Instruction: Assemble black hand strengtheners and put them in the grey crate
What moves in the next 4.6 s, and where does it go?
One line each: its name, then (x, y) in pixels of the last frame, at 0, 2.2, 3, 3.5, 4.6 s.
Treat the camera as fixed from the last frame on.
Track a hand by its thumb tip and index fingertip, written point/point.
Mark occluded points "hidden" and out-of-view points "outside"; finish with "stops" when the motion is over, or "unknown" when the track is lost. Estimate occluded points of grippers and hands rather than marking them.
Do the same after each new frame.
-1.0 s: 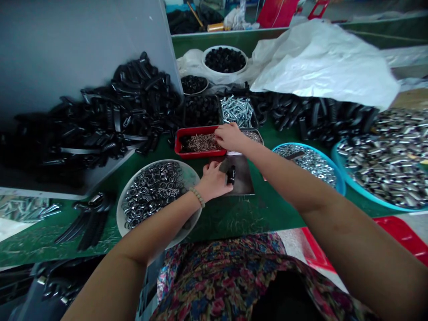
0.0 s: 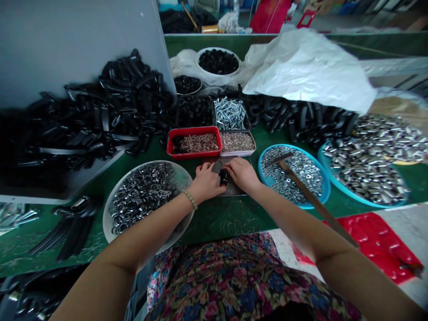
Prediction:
black strengthener handle with adjuster: (223, 177) (231, 178) (224, 184) (225, 186) (223, 187)
left hand: (224, 185)/(222, 166) (239, 169)/(226, 159) (216, 162)/(222, 167) (233, 178)/(221, 166) (223, 168)/(218, 168)

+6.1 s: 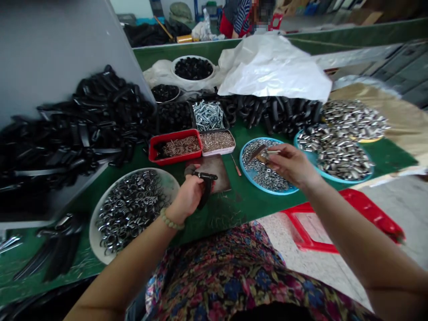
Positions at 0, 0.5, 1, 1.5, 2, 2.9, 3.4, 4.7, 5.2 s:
black strengthener handle with adjuster: (206, 185) (194, 176) (208, 175) (191, 174) (204, 199) (185, 178) (196, 185) (197, 184) (204, 186)
silver coil spring: (272, 152) (206, 172) (209, 159) (187, 157) (205, 173) (201, 171) (210, 176) (208, 179) (210, 181)
black curved strengthener handle: hidden hidden hidden hidden (233, 187) (208, 168) (198, 171) (203, 173) (206, 173)
left hand: (203, 179)/(198, 167) (208, 178)/(199, 158) (215, 170)/(214, 167) (193, 162)/(187, 169) (209, 176)/(203, 183) (194, 179)/(195, 171) (186, 156)/(185, 159) (197, 173)/(197, 169) (200, 179)/(201, 178)
right hand: (270, 156)/(270, 153) (204, 165)/(209, 171) (218, 152)/(215, 147) (280, 120)/(279, 124) (225, 161)/(225, 174) (191, 146)/(193, 153) (188, 140)/(189, 141) (207, 199)/(198, 164) (208, 197)/(202, 161)

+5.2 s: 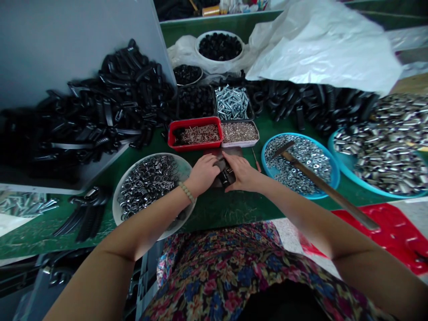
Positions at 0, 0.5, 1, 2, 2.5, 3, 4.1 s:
silver coil spring: (229, 173) (230, 170) (230, 169) (238, 152) (225, 162) stops
black curved strengthener handle: (225, 164) (224, 162) (224, 161) (233, 172) (232, 180) stops
wooden-handled hammer: (323, 185) (323, 185) (270, 176) (303, 170) (292, 140) (292, 140) (325, 178)
left hand: (220, 170)/(220, 169) (217, 179)/(221, 168) (216, 178)/(220, 169) (223, 168)/(226, 172) (235, 127)/(232, 129) (238, 124)/(236, 127) (222, 172)/(220, 173)
right hand: (225, 189)/(224, 152) (254, 169)/(255, 154) (259, 169)/(256, 162) (265, 142)/(265, 135) (241, 130)/(240, 131) (230, 156)/(227, 157) (276, 163)/(272, 157)

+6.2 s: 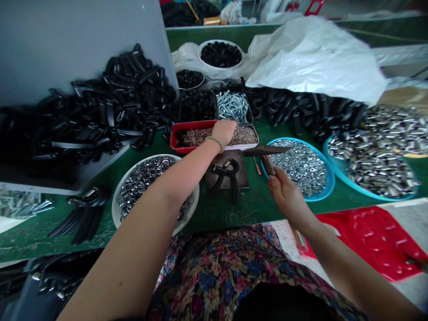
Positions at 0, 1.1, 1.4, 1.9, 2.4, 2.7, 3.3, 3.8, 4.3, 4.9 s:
black strengthener handle with adjuster: (219, 177) (224, 173) (223, 175) (220, 176) (218, 177) (219, 178) (234, 189) (221, 187) (44, 223) (50, 216)
silver coil spring: (227, 164) (229, 163) (228, 163) (228, 163) (226, 164) (225, 163) (231, 164) (219, 171) hidden hidden
black curved strengthener handle: (234, 182) (234, 183) (233, 183) (236, 181) (235, 182) (233, 175) (246, 184) (233, 179) (66, 213) (60, 222)
wooden-handled hammer: (278, 185) (275, 190) (273, 193) (273, 189) (308, 181) (313, 192) stops
left hand: (235, 127)/(233, 129) (228, 175)/(225, 175) (225, 182)/(225, 177) (217, 196)/(222, 184) (175, 131)/(179, 135) (189, 138)/(191, 137) (219, 174)/(218, 170) (225, 193)/(226, 187) (49, 212)/(47, 215) (178, 121)/(176, 124)
right hand: (271, 179)/(265, 167) (269, 183)/(265, 174) (265, 185)/(260, 173) (254, 186)/(247, 170) (296, 169)/(296, 158) (233, 181)/(239, 182) (246, 177)/(244, 185) (233, 191)/(226, 177) (227, 107)/(232, 114) (230, 113)/(230, 111)

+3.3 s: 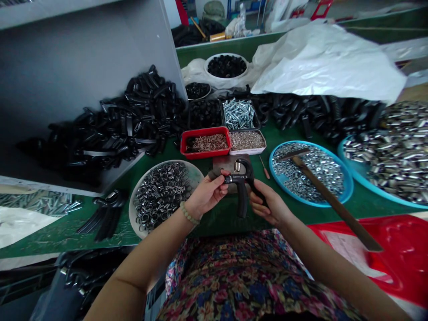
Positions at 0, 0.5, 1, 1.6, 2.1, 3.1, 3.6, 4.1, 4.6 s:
black strengthener handle with adjuster: (241, 192) (228, 189) (76, 219) (82, 212) hidden hidden hidden hidden hidden
silver coil spring: (237, 167) (227, 175) hidden hidden hidden hidden hidden hidden hidden
black curved strengthener handle: (254, 187) (240, 182) (92, 210) (89, 217) hidden hidden hidden hidden hidden
silver bolt: hidden hidden hidden (238, 117) (257, 156) (241, 188) (224, 194) (236, 188) (305, 184)
small black adjustment knob: hidden hidden hidden hidden hidden (236, 191) (221, 194) (239, 199) (311, 189)
left hand: (226, 177)/(225, 173) (232, 195)/(234, 189) (80, 209)/(78, 212) (188, 129)/(186, 131) (205, 122)/(207, 121) (235, 193)/(236, 186) (221, 201)/(222, 194) (201, 183)/(200, 184) (286, 176)/(284, 174)
right hand: (253, 180)/(252, 188) (240, 193)/(233, 180) (233, 114)/(238, 119) (236, 119)/(236, 117) (259, 160)/(256, 155) (242, 182)/(242, 185) (230, 200)/(225, 197) (243, 203)/(236, 198) (312, 193)/(307, 182)

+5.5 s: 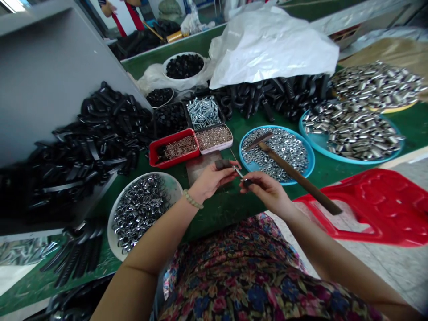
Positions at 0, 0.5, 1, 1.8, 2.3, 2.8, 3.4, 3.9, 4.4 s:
silver bolt: (239, 174) (216, 188) (216, 176) (216, 173) (207, 176) (209, 190) (211, 187) (213, 196) (205, 193)
small black adjustment knob: (247, 184) (225, 194) (227, 180) (223, 177) (214, 184) (214, 196) (217, 192) (219, 203) (212, 195)
small silver nut: (236, 169) (212, 186) (211, 174) (213, 171) (205, 174) (207, 187) (209, 185) hidden hidden
black slotted strengthener handle: hidden hidden hidden hidden (118, 146) (176, 195) (197, 196) (201, 198) (194, 194)
left hand: (236, 170)/(237, 164) (213, 186)/(215, 181) (208, 183)/(214, 180) (129, 150)/(124, 152) (130, 150)/(115, 144) (178, 179)/(197, 176) (209, 180)/(202, 177) (215, 208)/(208, 190) (210, 198)/(201, 183)
right hand: (248, 185)/(244, 181) (228, 195)/(220, 193) (226, 185)/(224, 176) (224, 178)/(223, 174) (215, 185)/(212, 181) (221, 200)/(209, 198) (220, 193)/(215, 189) (220, 204)/(215, 194) (213, 197)/(204, 188)

